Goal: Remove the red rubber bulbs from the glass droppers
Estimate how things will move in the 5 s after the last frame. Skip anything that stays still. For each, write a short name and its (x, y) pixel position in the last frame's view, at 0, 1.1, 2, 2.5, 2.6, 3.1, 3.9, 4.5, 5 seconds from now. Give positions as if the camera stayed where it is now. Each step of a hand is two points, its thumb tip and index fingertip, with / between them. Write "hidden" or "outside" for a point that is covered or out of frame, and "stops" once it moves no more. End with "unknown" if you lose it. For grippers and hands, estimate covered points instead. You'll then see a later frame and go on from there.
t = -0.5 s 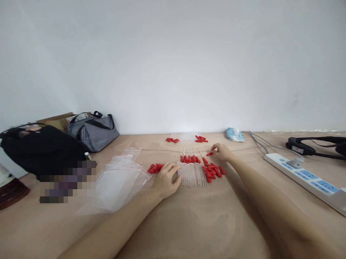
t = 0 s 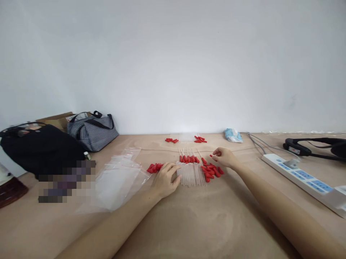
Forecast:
red rubber bulb: (204, 161) (204, 161) (192, 185) (193, 186) (193, 187) (210, 159) (216, 167) hidden hidden
glass dropper tube: (200, 154) (200, 154) (184, 184) (184, 185) (183, 186) (177, 163) (183, 169) hidden hidden
red rubber bulb: (197, 160) (197, 160) (197, 160) (197, 160) (197, 160) (197, 160) (197, 160) (197, 160) (193, 166)
left hand: (179, 175)/(182, 169) (178, 176)/(182, 170) (183, 183)/(184, 185) (182, 184)/(182, 187) (182, 184)/(182, 187) (172, 172)/(178, 163) (190, 184)/(190, 178) (181, 186)/(185, 179) (184, 186)/(188, 177)
right hand: (213, 157)/(213, 156) (200, 158)/(204, 158) (191, 185)/(191, 183) (193, 187)/(197, 189) (194, 187)/(199, 190) (214, 164)/(210, 159) (213, 169)/(214, 170) (198, 155)/(201, 158) unknown

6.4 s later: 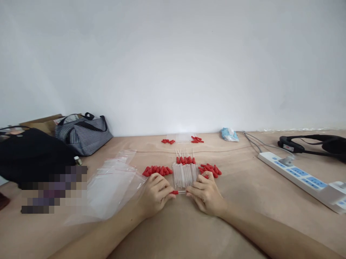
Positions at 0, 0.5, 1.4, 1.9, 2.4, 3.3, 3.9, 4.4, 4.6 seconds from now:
red rubber bulb: (175, 193) (160, 186) (151, 173) hidden hidden hidden hidden hidden hidden
glass dropper tube: (185, 192) (194, 180) (189, 173) hidden hidden hidden hidden hidden hidden
red rubber bulb: (194, 160) (194, 160) (194, 160) (194, 160) (198, 153) (176, 192) (176, 195) (155, 183) (151, 180)
glass dropper tube: (192, 153) (192, 153) (192, 153) (193, 153) (199, 143) (188, 191) (187, 193) (195, 168) (190, 166)
left hand: (176, 192)/(174, 193) (159, 185)/(162, 184) (161, 175)/(158, 167) (163, 183)/(164, 178) (164, 190)/(169, 193) (178, 192)/(178, 192) (175, 193)/(174, 199) (152, 184)/(158, 182) (149, 182)/(151, 182)
right hand: (189, 192)/(186, 192) (201, 183)/(198, 182) (187, 179)/(189, 173) (196, 153)/(197, 151) (194, 139)/(194, 141) (193, 192)/(188, 189) (194, 193)/(190, 192) (201, 171)/(199, 174) (197, 170)/(197, 174)

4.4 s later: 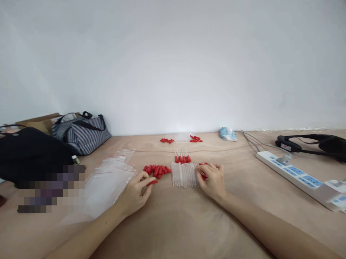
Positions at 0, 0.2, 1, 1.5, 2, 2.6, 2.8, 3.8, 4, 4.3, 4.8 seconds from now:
red rubber bulb: (152, 183) (149, 180) (160, 185) (152, 182) (149, 178) (149, 179) (149, 179) (149, 179) (149, 179) (149, 179) hidden
red rubber bulb: (189, 160) (189, 160) (189, 160) (189, 160) (199, 165) (186, 187) (183, 187) (177, 191) (177, 195) (176, 195) (157, 177)
glass dropper tube: hidden hidden hidden (186, 153) (193, 156) (176, 178) (191, 175) (187, 190) (187, 194) (186, 194) (195, 170)
left hand: (150, 183)/(156, 182) (147, 181)/(149, 182) (163, 191)/(164, 193) (150, 185)/(152, 184) (150, 178)/(147, 176) (183, 191)/(183, 190) (184, 190)/(185, 189) (179, 193)/(179, 193) (178, 195)/(175, 199) (175, 194)/(174, 201) (153, 179)/(157, 174)
right hand: (199, 170)/(197, 173) (195, 169)/(195, 174) (191, 159)/(193, 160) (189, 156)/(191, 153) (198, 165)/(200, 161) (189, 189)/(193, 191) (186, 194)/(186, 196) (191, 192)/(188, 191) (191, 193)/(191, 194) (191, 194)/(192, 195) (204, 178)/(199, 173)

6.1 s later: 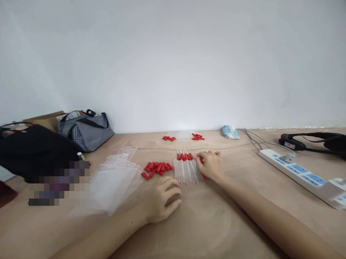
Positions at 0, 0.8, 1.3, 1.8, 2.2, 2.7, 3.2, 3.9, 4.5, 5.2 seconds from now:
red rubber bulb: (191, 156) (192, 155) (199, 175) (189, 190) (190, 193) (191, 193) (207, 162) (214, 159) stops
glass dropper tube: (188, 149) (188, 149) (187, 172) (180, 189) (180, 192) (181, 193) (176, 166) (181, 169) hidden hidden
left hand: (179, 201)/(182, 197) (203, 195)/(207, 181) (171, 184)/(173, 173) (178, 190)/(174, 195) (176, 191)/(171, 198) (176, 191)/(172, 198) (165, 177)/(173, 168) (178, 175)/(183, 168) (185, 190)/(183, 171) (184, 189)/(183, 172)
right hand: (196, 157)/(196, 160) (189, 147)/(190, 145) (198, 176)/(194, 171) (188, 192)/(187, 188) (189, 194)/(193, 193) (192, 194)/(196, 197) (209, 164)/(205, 162) (213, 158)/(215, 161) (218, 156)/(218, 157) (224, 154)/(223, 157)

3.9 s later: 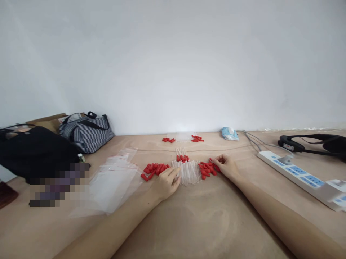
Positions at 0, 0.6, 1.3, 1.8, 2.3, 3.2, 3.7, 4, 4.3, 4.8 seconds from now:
red rubber bulb: (187, 158) (187, 158) (187, 158) (187, 158) (187, 165) (189, 186) (202, 163) (210, 158) (214, 162) hidden
glass dropper tube: hidden hidden hidden hidden hidden (180, 188) (168, 167) (173, 165) (176, 170) hidden
left hand: (178, 176)/(182, 170) (183, 191)/(183, 173) (182, 190)/(182, 173) (182, 191)/(183, 174) (182, 191)/(183, 174) (176, 187)/(174, 191) (160, 178)/(168, 167) (169, 171)/(174, 167) (176, 175)/(178, 171) (171, 174)/(176, 172)
right hand: (213, 160)/(215, 162) (218, 157)/(217, 159) (223, 156)/(222, 158) (191, 155)/(194, 158) unknown

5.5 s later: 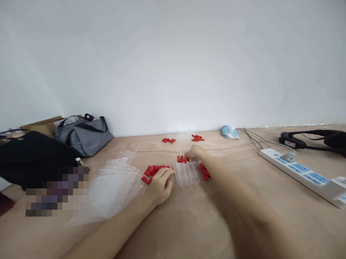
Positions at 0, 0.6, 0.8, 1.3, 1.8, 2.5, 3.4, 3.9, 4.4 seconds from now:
red rubber bulb: (188, 159) (197, 160) (192, 179) (180, 189) (180, 197) (144, 164) (160, 168) hidden hidden
glass dropper tube: (185, 153) (201, 152) (207, 178) (191, 188) (190, 196) (199, 166) hidden hidden hidden
red rubber bulb: hidden (179, 159) (179, 159) (179, 159) (179, 159) (179, 159) (179, 159) (178, 174) (176, 194)
glass dropper tube: hidden hidden hidden hidden hidden (178, 151) (178, 151) (180, 151) (193, 189)
left hand: (167, 179)/(176, 175) (173, 179)/(178, 178) (182, 184)/(183, 175) (181, 190)/(182, 187) (179, 196)/(173, 200) (145, 166)/(145, 161) (168, 165)/(166, 166) (183, 155)/(179, 155) (175, 193)/(175, 196)
right hand: (186, 144)/(187, 144) (197, 151)/(198, 152) (198, 179)/(197, 179) (198, 190)/(193, 186) (196, 196)/(196, 197) (205, 166)/(202, 167) (210, 163)/(207, 171) (212, 162)/(211, 173) (198, 194)/(194, 178)

